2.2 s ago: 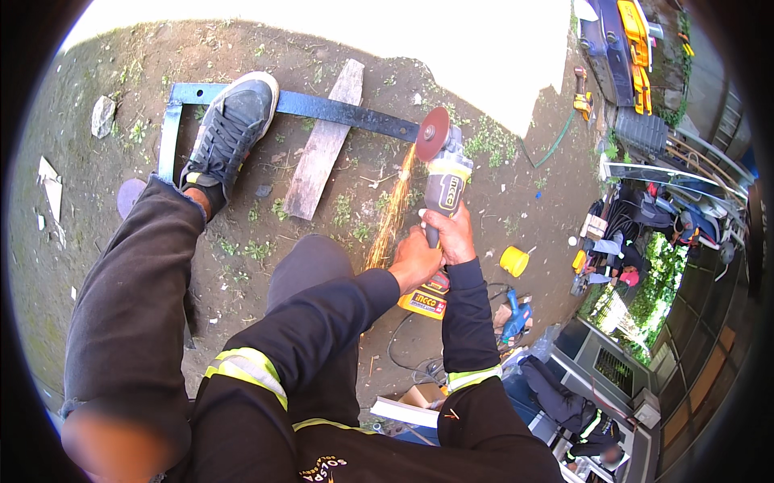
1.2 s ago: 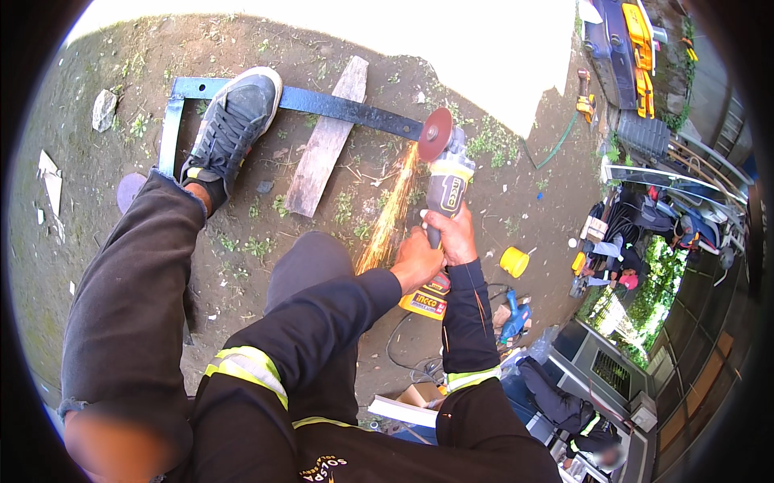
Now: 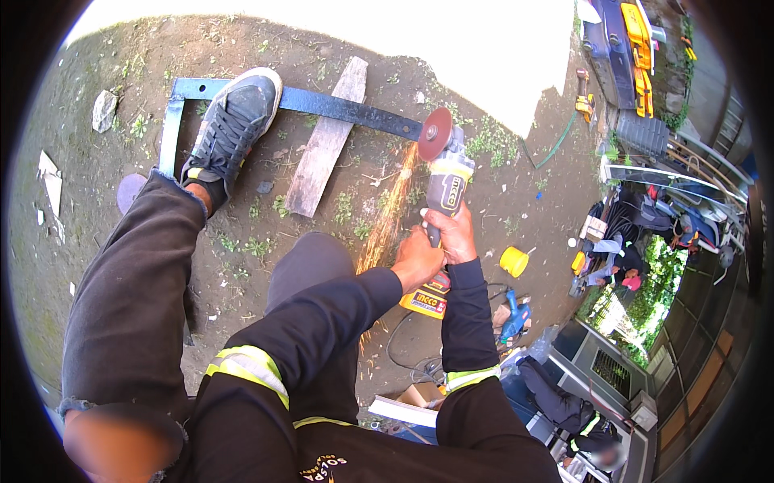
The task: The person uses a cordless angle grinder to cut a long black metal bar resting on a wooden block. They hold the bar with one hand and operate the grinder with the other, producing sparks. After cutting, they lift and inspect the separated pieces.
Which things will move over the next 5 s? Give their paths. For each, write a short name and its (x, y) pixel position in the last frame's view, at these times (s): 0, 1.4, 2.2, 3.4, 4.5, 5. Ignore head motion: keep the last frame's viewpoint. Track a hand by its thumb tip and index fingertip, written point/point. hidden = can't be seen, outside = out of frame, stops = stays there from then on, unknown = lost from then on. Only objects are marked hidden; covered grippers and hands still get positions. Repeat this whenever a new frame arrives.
yellow and grey cordless angle grinder: (444, 203) (478, 218) (459, 348) (447, 349) (433, 359) (438, 358)
black L-shaped metal bar: (295, 99) (295, 99) (295, 99) hidden (247, 153) (257, 142)
left hand: (439, 257)/(424, 237) (446, 267)/(439, 238) (188, 73)/(174, 28) unknown
right hand: (425, 212)/(435, 198) (451, 226)/(462, 215) (454, 352)/(452, 340) (441, 359)/(438, 342) (426, 369)/(423, 352) (430, 369)/(429, 347)

